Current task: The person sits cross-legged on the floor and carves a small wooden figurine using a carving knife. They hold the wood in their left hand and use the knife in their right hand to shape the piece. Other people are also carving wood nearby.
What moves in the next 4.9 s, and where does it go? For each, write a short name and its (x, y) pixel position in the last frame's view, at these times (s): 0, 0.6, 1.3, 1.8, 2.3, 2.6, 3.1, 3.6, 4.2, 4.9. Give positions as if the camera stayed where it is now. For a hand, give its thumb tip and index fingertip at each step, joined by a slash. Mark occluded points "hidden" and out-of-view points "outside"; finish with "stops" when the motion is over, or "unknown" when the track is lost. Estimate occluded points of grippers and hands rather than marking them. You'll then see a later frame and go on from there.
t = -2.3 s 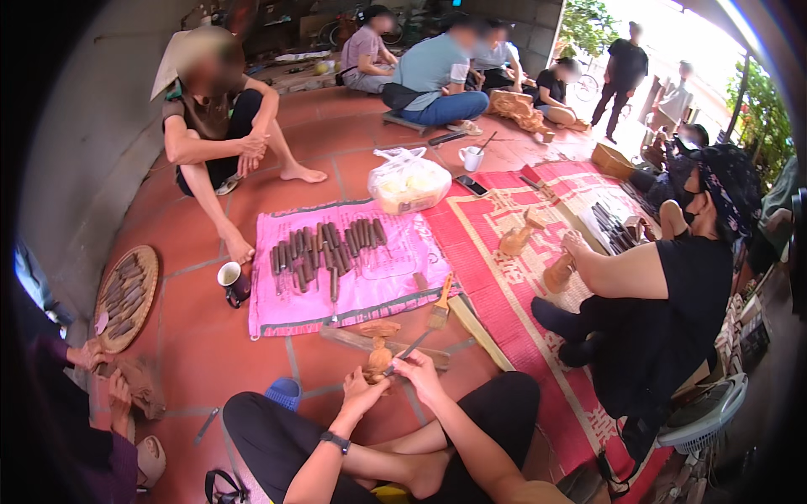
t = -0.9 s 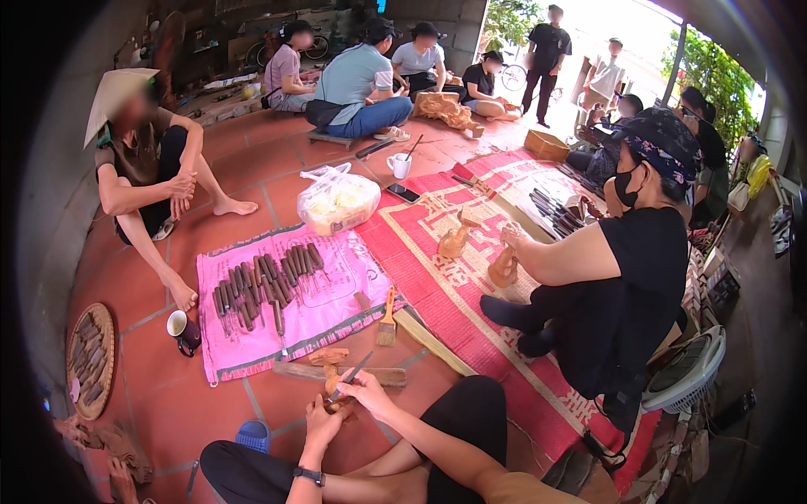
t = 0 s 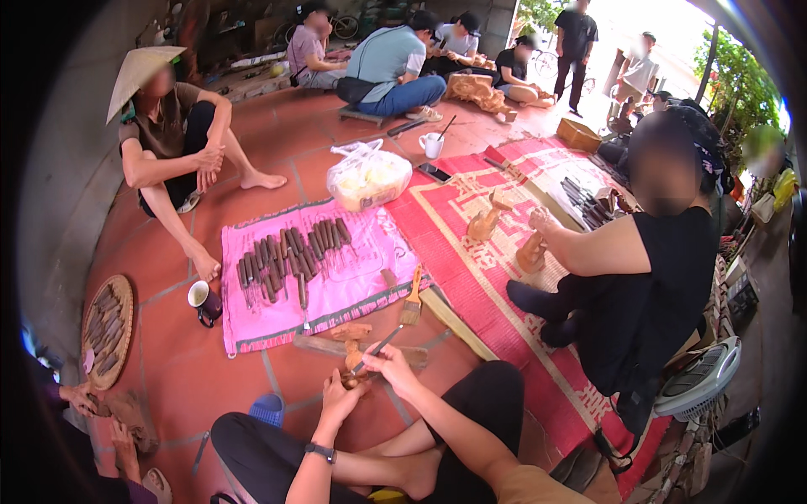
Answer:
thin metal carving knife: (377, 349) (382, 346) (389, 359) (388, 362) (392, 366) (394, 365) (391, 370) (389, 370) (391, 363) (383, 359)
left hand: (369, 383)/(336, 369) (379, 396)/(337, 366) (373, 398)/(338, 369) stops
right hand: (365, 356)/(365, 354) (371, 355)/(373, 353) (376, 363)/(380, 362) (375, 363)/(380, 363) (378, 365)/(382, 366) (378, 366)/(383, 366) (375, 369)/(380, 371) (379, 369)/(381, 370) (375, 364)/(380, 366) (370, 362)/(375, 361)

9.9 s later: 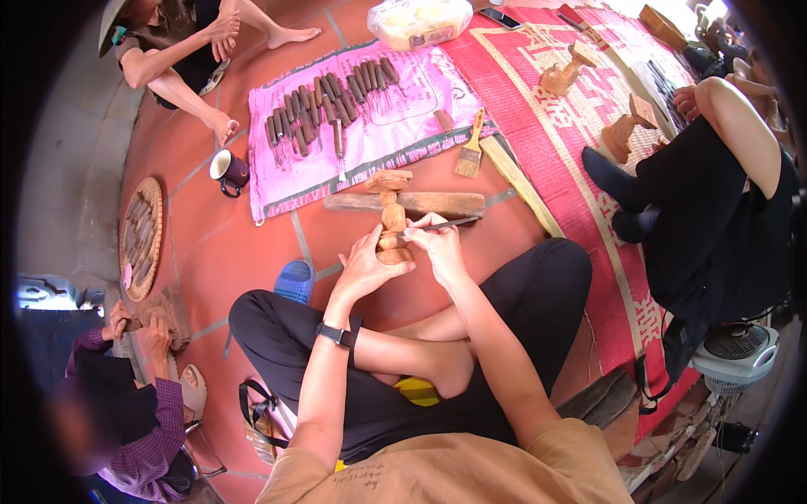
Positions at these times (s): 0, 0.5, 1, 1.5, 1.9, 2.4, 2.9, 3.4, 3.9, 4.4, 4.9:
thin metal carving knife: (439, 226) (436, 235) (438, 230) (440, 232) (448, 232) (441, 239) (447, 241) (447, 234) (443, 231) (440, 232) (446, 234)
right hand: (408, 232)/(414, 230) (408, 235)/(422, 234) (418, 231)/(428, 232) (416, 232)/(426, 233) (421, 230)/(431, 233) (418, 235)/(428, 240) (427, 233)/(435, 238) (425, 230)/(431, 235) (419, 231)/(427, 234) (418, 231)/(425, 233) (431, 223)/(432, 229)

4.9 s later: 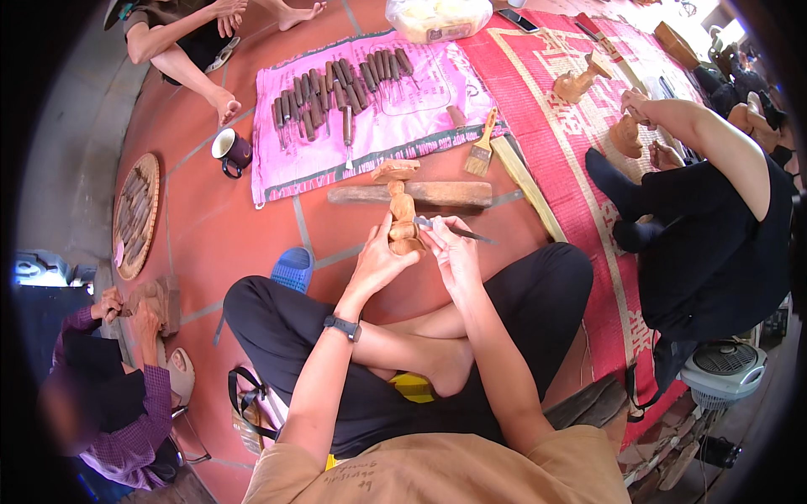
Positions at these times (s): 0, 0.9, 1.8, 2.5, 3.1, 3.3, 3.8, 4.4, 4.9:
thin metal carving knife: (453, 231) (450, 249) (445, 247) (456, 249) stops
right hand: (438, 219)/(438, 225) (432, 242)/(436, 242) stops

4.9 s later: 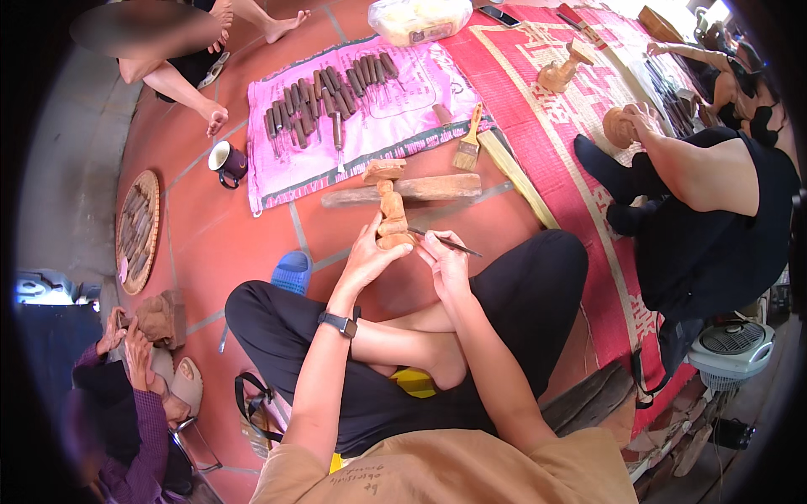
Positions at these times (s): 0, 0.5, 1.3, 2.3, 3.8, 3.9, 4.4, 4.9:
thin metal carving knife: (445, 242) (446, 240) (450, 239) (438, 232) (462, 225) (460, 223) (462, 224) (466, 236)
left hand: (408, 249)/(379, 213) (408, 250)/(379, 214) (409, 250)/(378, 213) (409, 250)/(377, 212) (399, 254)/(383, 214) (399, 253)/(383, 216) (420, 254)/(386, 214) (432, 256)/(402, 205)
right hand: (428, 234)/(432, 238) (432, 232)/(436, 233) (432, 229)/(436, 232) (422, 228)/(429, 228) (437, 222)/(441, 222) (428, 222)/(434, 225) (427, 222)/(438, 229) (433, 223)/(445, 233)

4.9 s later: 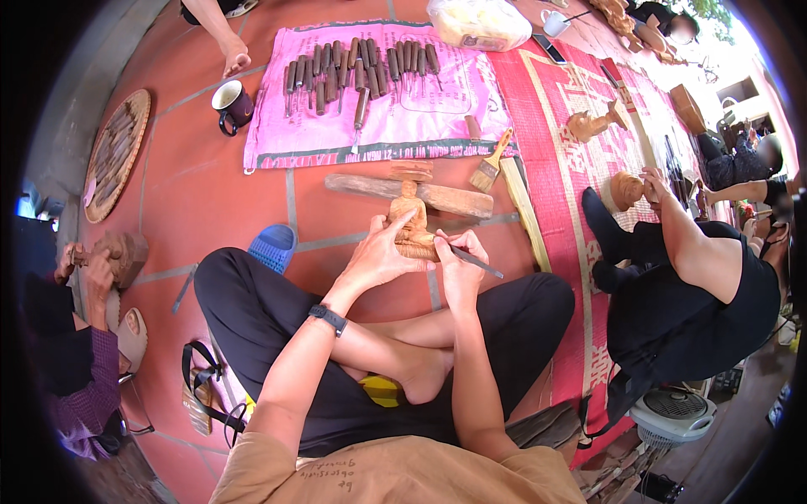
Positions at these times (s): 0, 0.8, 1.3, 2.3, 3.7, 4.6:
thin metal carving knife: (469, 258) (460, 243) (475, 240) (456, 221) (460, 240) (462, 244)
right hand: (440, 236)/(449, 250) (435, 233)/(443, 245) (443, 228)/(453, 242) (433, 227)/(440, 230) (439, 234)/(445, 237) (439, 238)/(444, 238)

